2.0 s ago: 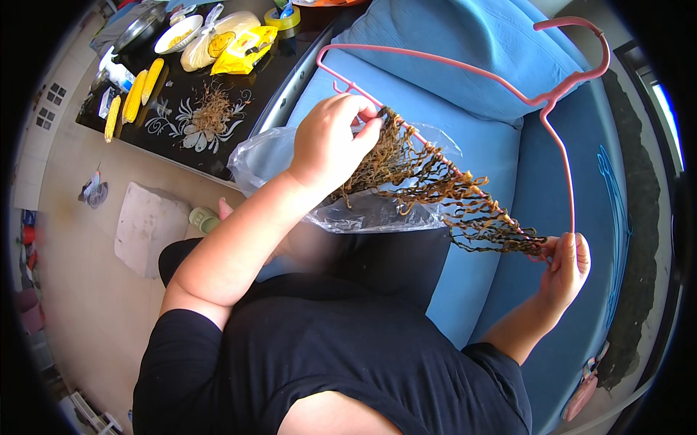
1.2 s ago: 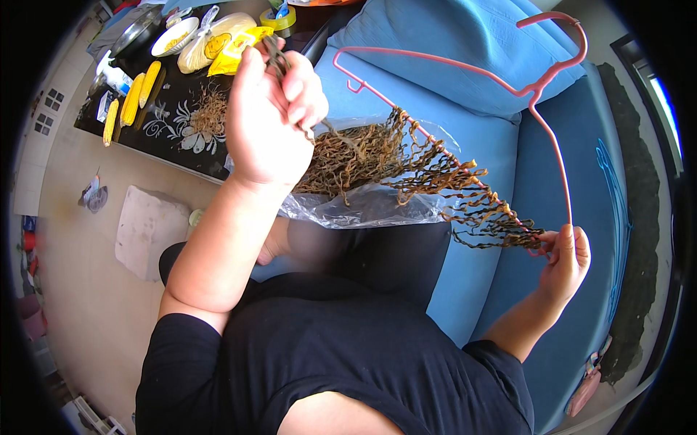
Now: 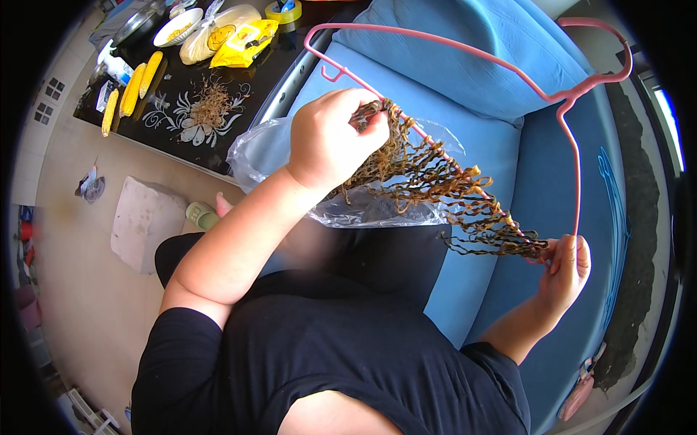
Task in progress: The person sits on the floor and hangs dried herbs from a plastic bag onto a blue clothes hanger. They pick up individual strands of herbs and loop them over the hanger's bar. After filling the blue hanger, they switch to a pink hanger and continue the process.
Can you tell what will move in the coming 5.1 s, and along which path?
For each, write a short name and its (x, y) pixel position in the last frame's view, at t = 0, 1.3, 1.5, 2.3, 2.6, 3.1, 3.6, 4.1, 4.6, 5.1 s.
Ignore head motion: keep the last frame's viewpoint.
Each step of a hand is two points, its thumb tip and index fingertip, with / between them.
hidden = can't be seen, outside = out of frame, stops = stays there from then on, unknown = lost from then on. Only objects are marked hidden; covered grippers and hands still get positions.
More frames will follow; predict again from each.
pink clothes hanger: (564, 96) (549, 99) (546, 99) (537, 97) (537, 99) (540, 98) (534, 104) (555, 102) (553, 101) (533, 94)
small bunch of dried herb strands: (366, 113) (355, 115) (359, 119) (360, 111) (321, 65) (339, 85) (364, 110) (358, 121) (372, 129) (375, 129)
left hand: (383, 120)/(375, 108) (383, 119)/(374, 114) (379, 123)/(374, 115) (381, 119)/(381, 114) (343, 62)/(350, 66) (364, 92)/(363, 90) (380, 113)/(378, 109) (380, 134)/(380, 125) (385, 133)/(381, 122) (388, 132)/(380, 120)

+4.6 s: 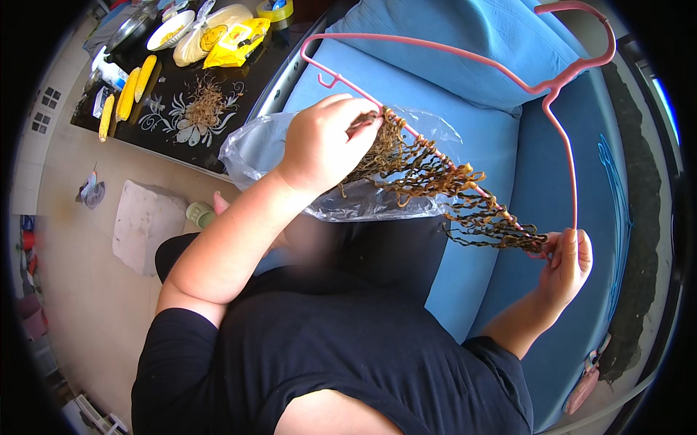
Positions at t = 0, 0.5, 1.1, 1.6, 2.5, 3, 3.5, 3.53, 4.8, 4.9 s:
pink clothes hanger: (548, 86) (527, 80) (478, 100) (572, 88) (623, 46) outside outside outside (259, 23) (295, 45)
row of twisted dried herb strands: (460, 184) (450, 184) (446, 199) (484, 171) (480, 220) (420, 203) (332, 101) (330, 101) (307, 135) (308, 143)
small bunch of dried herb strands: (363, 121) (366, 120) (354, 100) (288, 84) hidden hidden hidden hidden hidden hidden
few dark dried herb strands: hidden hidden hidden hidden (586, 277) (580, 205) (466, 62) (465, 62) (366, 81) (364, 77)
left hand: (376, 124)/(371, 113) (380, 122)/(371, 111) (369, 102)/(366, 96) (308, 61)/(322, 68) (236, 101)/(215, 61) (139, 75)/(162, 40) (110, 127)/(119, 96) (111, 128)/(122, 97) (182, 143)/(187, 123) (198, 147)/(202, 127)
right hand: (572, 230)/(560, 242) (566, 229)/(556, 241) (552, 224)/(547, 238) (586, 229)/(575, 235) (631, 219)/(615, 245) (617, 131)/(602, 124) (510, 81)/(523, 65) (492, 71)/(512, 51) (370, 79)/(372, 70) (363, 80)/(369, 73)

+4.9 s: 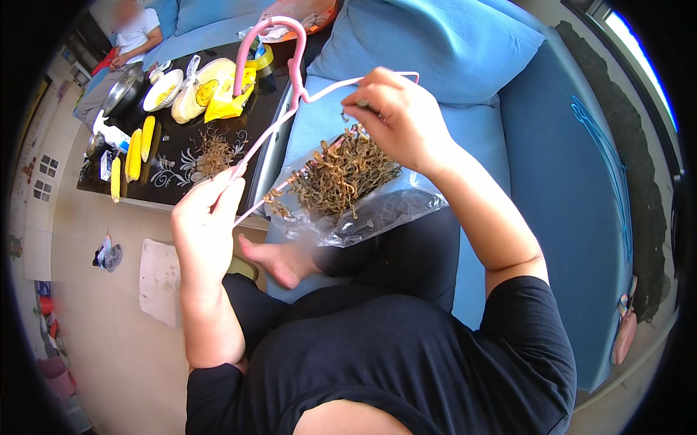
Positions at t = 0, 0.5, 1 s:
pink clothes hanger: (298, 89) (267, 82) (284, 93)
few dark dried herb strands: (357, 105) (388, 103) (405, 84)
left hand: (233, 182)/(233, 166) (220, 183)/(218, 166) (225, 188)/(224, 171)
right hand: (358, 108)/(360, 101) (369, 109)/(369, 98) (379, 83)/(378, 87)

